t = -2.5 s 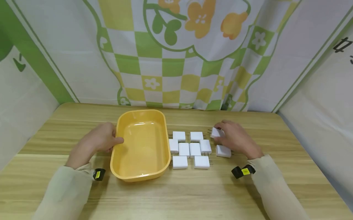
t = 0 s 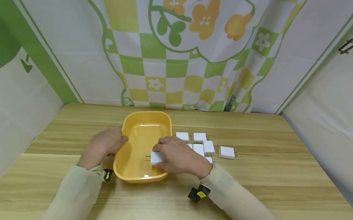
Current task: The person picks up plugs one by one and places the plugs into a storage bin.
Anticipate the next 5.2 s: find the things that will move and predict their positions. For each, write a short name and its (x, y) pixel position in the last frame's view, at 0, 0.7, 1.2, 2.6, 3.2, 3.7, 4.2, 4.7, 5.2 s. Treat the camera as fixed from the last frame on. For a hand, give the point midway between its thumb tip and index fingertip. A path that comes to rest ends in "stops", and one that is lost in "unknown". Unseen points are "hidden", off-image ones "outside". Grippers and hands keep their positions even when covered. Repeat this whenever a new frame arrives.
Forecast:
white plug: (158, 158) (158, 164) (158, 167) stops
right hand: (150, 158) (153, 167) (155, 168) (152, 154) (177, 130) (191, 131) (192, 136) stops

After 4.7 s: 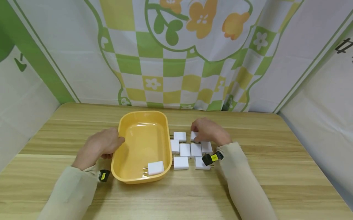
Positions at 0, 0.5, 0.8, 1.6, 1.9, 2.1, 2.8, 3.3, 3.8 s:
white plug: (195, 136) (195, 136) (194, 133) (177, 133) (156, 144) (145, 154) (127, 167) (128, 170) (131, 172)
right hand: (191, 137) (190, 137) (187, 135) (169, 132) (147, 143) (137, 153) (121, 169) (124, 172) (126, 174)

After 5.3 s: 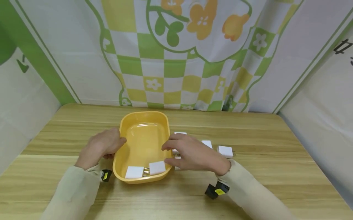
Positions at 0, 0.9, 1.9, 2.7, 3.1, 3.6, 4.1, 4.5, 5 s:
white plug: hidden (203, 162) (202, 164) (197, 160) (176, 151) (154, 150) (141, 154) (138, 156) (137, 157)
right hand: (159, 155) (192, 164) (198, 165) (187, 160) (167, 153) (146, 150) (136, 155) (134, 157) (134, 158)

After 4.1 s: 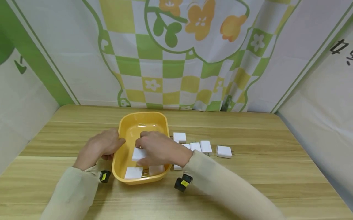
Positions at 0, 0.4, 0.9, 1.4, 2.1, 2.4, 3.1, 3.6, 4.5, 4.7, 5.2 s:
yellow plastic storage bin: (142, 148) (142, 148) (142, 148) (142, 148) (142, 148) (142, 148) (142, 148) (143, 148) (155, 148) stops
white plug: (140, 155) (137, 157) (136, 158) (135, 160) (148, 161) stops
white plug: (178, 167) (178, 167) (178, 167) (178, 167) (178, 167) (178, 167) (178, 167) (178, 167) (192, 162) (190, 162) (191, 164)
left hand: (117, 145) (117, 145) (117, 145) (117, 144) (117, 144) (117, 145) (117, 145) (118, 145) (129, 144) stops
right hand: (135, 156) (133, 158) (133, 159) (131, 161) (133, 156) (145, 151) (174, 142) (190, 138) (186, 158) (185, 165) (188, 168)

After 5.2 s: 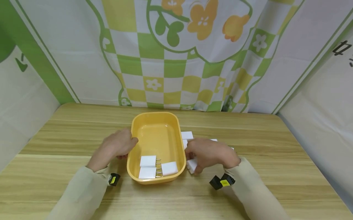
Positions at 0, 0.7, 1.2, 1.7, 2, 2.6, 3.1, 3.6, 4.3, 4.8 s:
white plug: (192, 165) (183, 148) (166, 150) (166, 155) (165, 158) stops
right hand: (189, 168) (172, 150) (158, 153) (163, 157) (165, 159) (165, 158) (166, 158) (164, 158) (159, 160) (159, 164)

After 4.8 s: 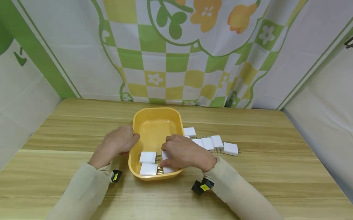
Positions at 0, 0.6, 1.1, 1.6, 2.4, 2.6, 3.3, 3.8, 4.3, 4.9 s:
white plug: (217, 142) (217, 142) (217, 142) (217, 142) (219, 144) (218, 144) (217, 139) (216, 137) (207, 127) (178, 127)
right hand: (160, 161) (161, 158) (177, 127) (192, 127) (212, 139) (212, 138) (210, 135) (209, 131) (203, 124) (173, 128)

